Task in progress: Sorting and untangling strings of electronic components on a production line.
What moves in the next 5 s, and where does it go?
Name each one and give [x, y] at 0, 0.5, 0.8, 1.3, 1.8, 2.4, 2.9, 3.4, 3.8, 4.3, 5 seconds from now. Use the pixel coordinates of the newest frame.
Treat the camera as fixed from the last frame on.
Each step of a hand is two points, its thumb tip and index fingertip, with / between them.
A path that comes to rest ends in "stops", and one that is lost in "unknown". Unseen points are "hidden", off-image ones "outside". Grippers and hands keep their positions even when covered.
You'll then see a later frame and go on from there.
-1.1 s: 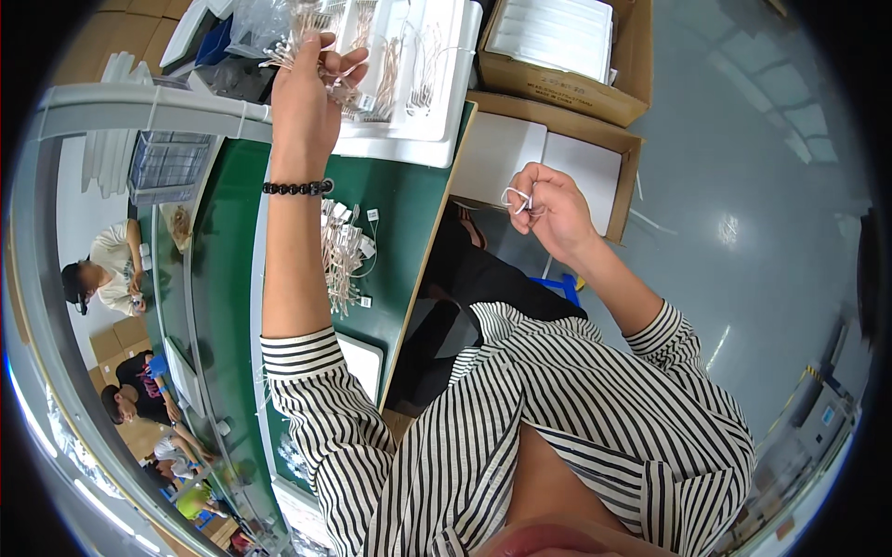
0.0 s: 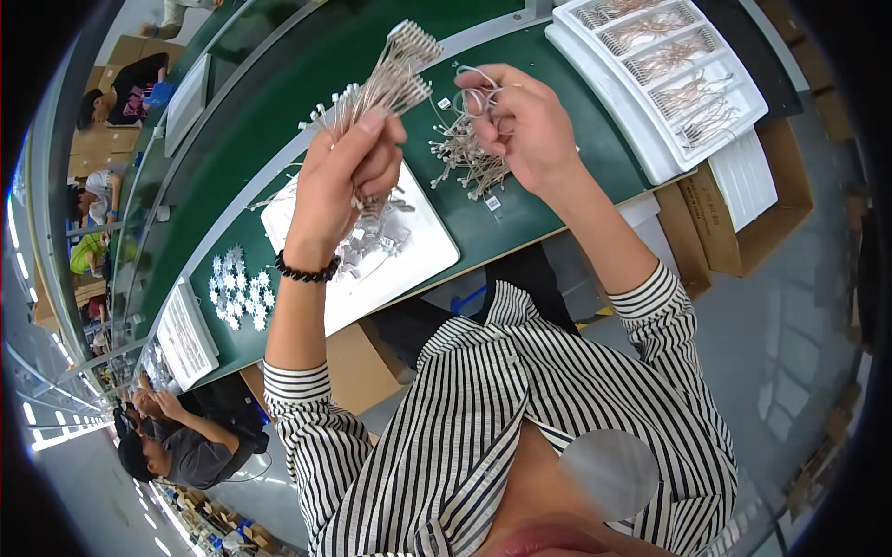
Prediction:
bundle of pinkish wires with white connectors: [374, 95] [388, 118] [388, 122] [386, 113] [390, 93] [406, 108] [363, 82] [353, 120] [381, 116] [439, 109] [458, 107]
looped white cord: [477, 95] [472, 99] [476, 83] [485, 78] [472, 112] [477, 105] [494, 107] [454, 170] [470, 173] [545, 114] [543, 119]
small round white component with lead: hidden hidden hidden hidden hidden hidden [264, 103] [258, 116] [239, 167] stops
left hand: [371, 110]/[402, 137] [361, 142]/[385, 177] [365, 140]/[387, 176] [364, 134]/[385, 174] [369, 115]/[399, 151] [399, 122]/[417, 165] [357, 99]/[384, 132] [318, 71]/[343, 91] [354, 92]/[392, 118] [462, 136]/[462, 136] [468, 147]/[468, 139]
right hand: [494, 103]/[464, 88] [454, 74]/[440, 85] [443, 86]/[443, 94] [482, 79]/[473, 87] [470, 103]/[456, 116] [451, 113]/[445, 123] [493, 110]/[486, 117] [457, 160]/[446, 170] [457, 152]/[449, 160] [517, 121]/[513, 122] [535, 129]/[543, 136]

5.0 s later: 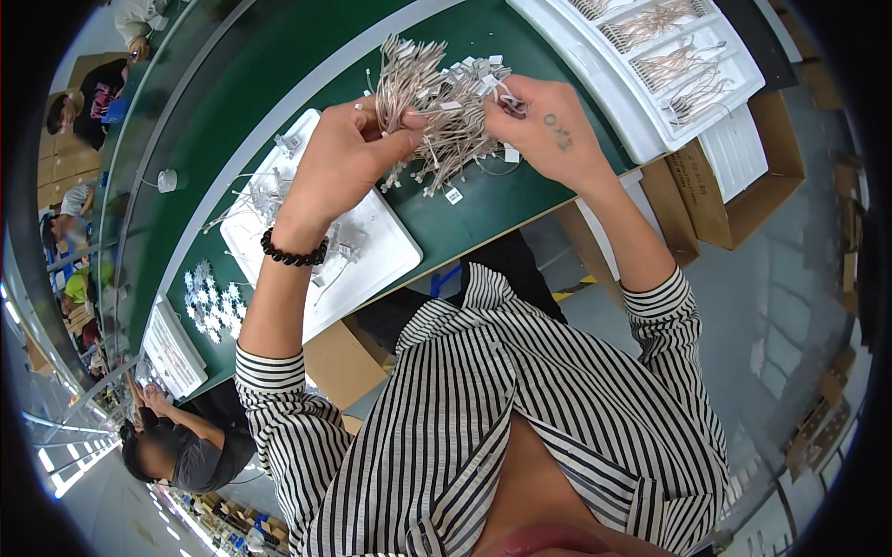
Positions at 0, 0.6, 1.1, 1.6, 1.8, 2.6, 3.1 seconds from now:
bundle of pinkish wires with white connectors: [404, 95] [422, 114] hidden hidden hidden hidden hidden
looped white cord: [505, 97] [560, 76] [576, 94] [599, 110] [614, 157] [653, 253] [656, 245]
left hand: [418, 140]/[419, 130] [393, 147]/[392, 123] [451, 121]/[468, 79] [457, 123]/[464, 114] [497, 101]/[512, 81] [702, 109]/[671, 89] [697, 110]/[672, 91]
right hand: [496, 111]/[507, 117] [576, 69]/[555, 78] [581, 92]/[567, 96] [615, 100]/[603, 104] [622, 166]/[621, 161] [654, 264]/[658, 256] [658, 258]/[660, 248]

